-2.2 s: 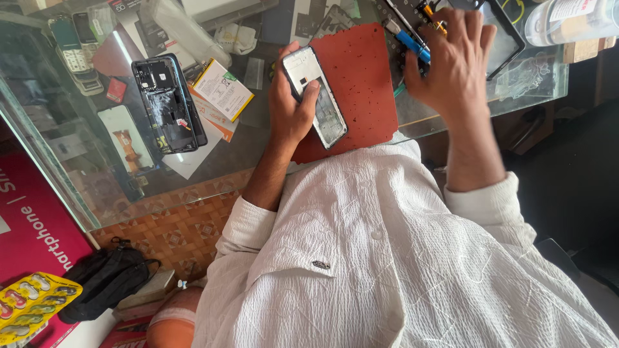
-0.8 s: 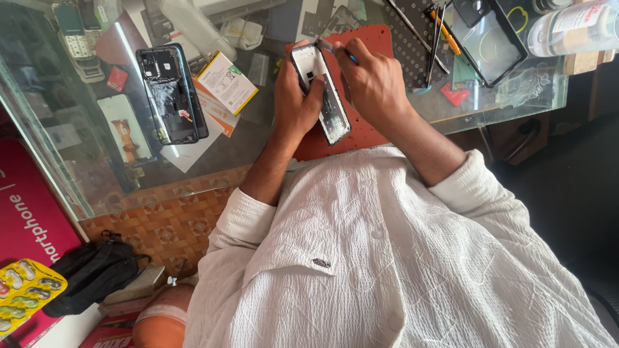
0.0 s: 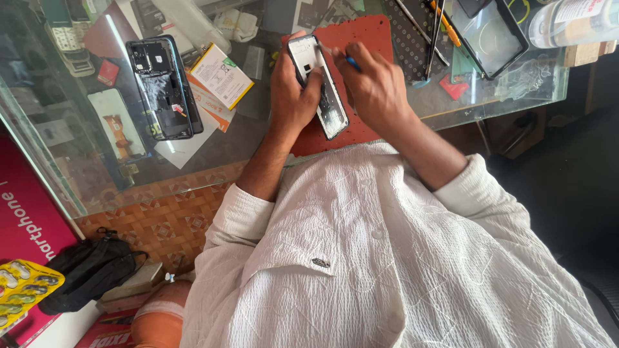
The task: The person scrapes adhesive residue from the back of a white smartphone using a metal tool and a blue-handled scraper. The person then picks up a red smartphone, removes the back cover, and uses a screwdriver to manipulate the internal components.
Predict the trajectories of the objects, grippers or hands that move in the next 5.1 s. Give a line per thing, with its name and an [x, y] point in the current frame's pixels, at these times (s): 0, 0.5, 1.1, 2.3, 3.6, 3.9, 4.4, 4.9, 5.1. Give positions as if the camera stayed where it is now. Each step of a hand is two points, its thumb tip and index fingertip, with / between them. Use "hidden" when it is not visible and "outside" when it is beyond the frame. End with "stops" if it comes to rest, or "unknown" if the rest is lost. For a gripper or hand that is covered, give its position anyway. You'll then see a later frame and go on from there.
blue-handled scraper with silver ends: [354, 65] [355, 74] [369, 108] [363, 79] [366, 106] [369, 111] [367, 99] [358, 79] [357, 77]
right hand: [347, 75]/[336, 49] [351, 85]/[343, 69] [362, 116]/[353, 106] [358, 93]/[346, 73] [360, 117]/[353, 98] [364, 122]/[355, 106] [361, 109]/[350, 87] [353, 92]/[343, 69] [347, 89]/[341, 72]

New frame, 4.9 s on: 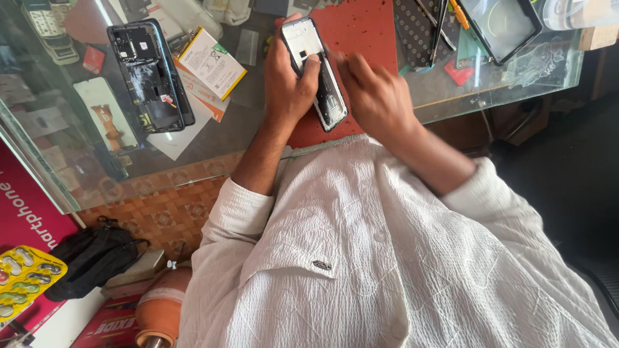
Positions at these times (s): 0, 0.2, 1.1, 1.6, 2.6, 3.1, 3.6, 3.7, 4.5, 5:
white smartphone frame: [315, 73] [314, 73] [316, 74] [327, 80] [314, 73] [304, 68] [296, 65] [294, 65] [295, 60] [296, 59]
blue-handled scraper with silver ends: [356, 68] [355, 66] [411, 55] [395, 66] stops
small stained squeeze bottle with nozzle: hidden hidden hidden hidden hidden hidden hidden outside [381, 66] [379, 71]
left hand: [310, 57]/[296, 16] [310, 55]/[294, 14] [310, 57]/[298, 17] [329, 75]/[318, 29] [312, 56]/[296, 15] [301, 54]/[282, 10] [295, 54]/[265, 6] stops
right hand: [351, 81]/[341, 56] [345, 78]/[338, 59] [419, 68]/[411, 43] [343, 76]/[351, 64] [424, 37]/outside unknown

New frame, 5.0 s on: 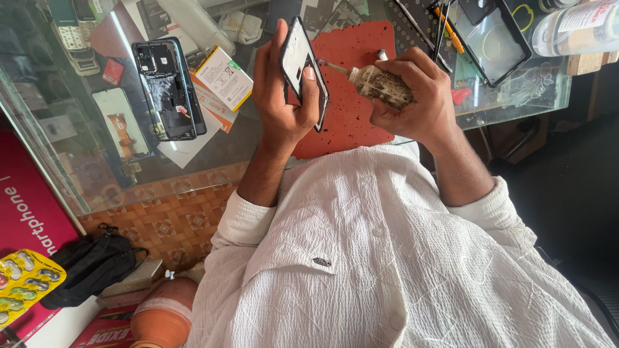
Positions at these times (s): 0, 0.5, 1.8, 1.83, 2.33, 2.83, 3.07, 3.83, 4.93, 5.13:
white smartphone frame: [305, 72] [306, 73] [288, 63] [287, 63] [305, 79] [312, 84] [312, 83] [313, 79] [319, 79] [319, 79]
small stained squeeze bottle with nozzle: [381, 85] [382, 85] [390, 113] [390, 112] hidden hidden hidden hidden hidden hidden
dark metal tweezers: [441, 32] [441, 32] [441, 32] [441, 32] [441, 32] [441, 32] [444, 29] hidden [339, 51] [340, 51]
left hand: [304, 68]/[282, 27] [305, 69]/[283, 28] [284, 60]/[253, 25] [284, 60]/[255, 26] [302, 65]/[280, 31] [308, 68]/[295, 37] [307, 68]/[295, 36] [309, 64]/[296, 32] [317, 61]/[310, 29] [316, 60]/[311, 28]
right hand: [381, 100]/[382, 64] [382, 100]/[383, 64] [390, 126]/[388, 95] [391, 125]/[389, 94] unknown

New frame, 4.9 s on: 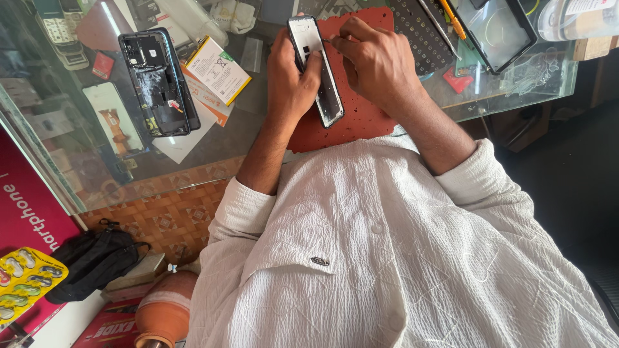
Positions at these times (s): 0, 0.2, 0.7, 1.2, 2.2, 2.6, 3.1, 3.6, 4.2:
white smartphone frame: [315, 72] [316, 72] [316, 71] [317, 70] [315, 71] [316, 72] [310, 73] [304, 89] [308, 94]
dark metal tweezers: [334, 42] [334, 42] [334, 40] [339, 59] hidden hidden [399, 79] [388, 113] [379, 113]
left hand: [312, 52]/[304, 19] [312, 52]/[305, 18] [313, 50]/[306, 20] [313, 51]/[306, 21] [312, 53]/[305, 20] [311, 52]/[304, 20] [304, 58]/[286, 25] [312, 89]/[268, 76] [319, 93]/[279, 78]
right hand: [350, 54]/[334, 41] [350, 55]/[334, 40] [349, 56]/[333, 41] [351, 70]/[342, 64] [360, 55]/[345, 19] [370, 74]/[352, 42] [390, 84]/[383, 80] [372, 103]/[367, 95] [367, 108]/[361, 100]

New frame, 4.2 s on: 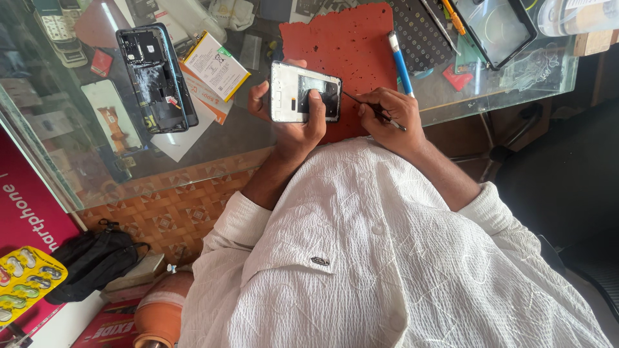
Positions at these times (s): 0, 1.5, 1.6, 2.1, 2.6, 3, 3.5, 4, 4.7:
white smartphone frame: [306, 93] [292, 59] [295, 59] [294, 54] [299, 53] [301, 55] [298, 57] [306, 64] [309, 66]
dark metal tweezers: [377, 112] [363, 103] [371, 107] [335, 75] [301, 53] [324, 40] [410, 92] outside [429, 33]
left hand: [317, 92]/[277, 76] [296, 59]/[256, 17] [297, 60]/[258, 16] [298, 54]/[264, 4] [301, 44]/outside [302, 55]/[270, 1] [305, 57]/[266, 5] [307, 56]/[276, 11] [306, 55]/[281, 13]
right hand: [365, 107]/[359, 99] [354, 97]/[350, 87] [355, 97]/[351, 89] [327, 56]/[324, 50] [290, 34]/[284, 21] [314, 26]/[315, 20] [391, 76]/[386, 66] [420, 51]/[434, 18] [371, 54]/[377, 35]

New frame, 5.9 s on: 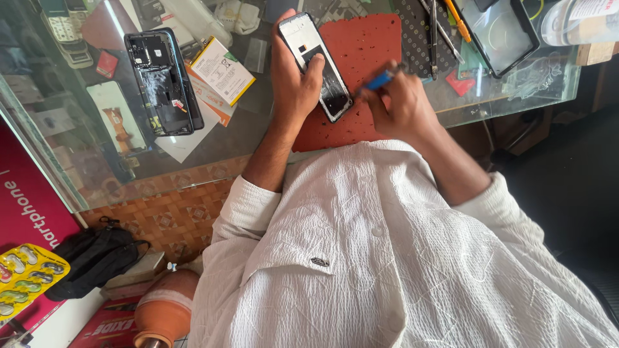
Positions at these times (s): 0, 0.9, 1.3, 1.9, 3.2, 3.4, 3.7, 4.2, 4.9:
white smartphone frame: [315, 68] [312, 64] [314, 65] [315, 66] [315, 93] [315, 95] [316, 94] [312, 97] [310, 111]
blue pry tool with flat metal tips: [379, 81] [382, 88] [378, 91] [372, 92] [374, 116] [390, 105] [383, 112] [400, 103] [378, 100]
left hand: [313, 57]/[292, 14] [315, 57]/[288, 14] [314, 56]/[290, 14] [313, 55]/[290, 13] [320, 95]/[281, 68] [321, 95]/[280, 70] [321, 95]/[282, 70] [322, 95]/[268, 69] [330, 106]/[305, 78]
right hand: [366, 90]/[371, 84] [372, 95]/[373, 89] [366, 94]/[370, 89] [365, 95]/[367, 92] [366, 118]/[370, 109] [371, 109]/[380, 99] [370, 114]/[376, 105] [379, 103]/[391, 97] [363, 96]/[378, 93]

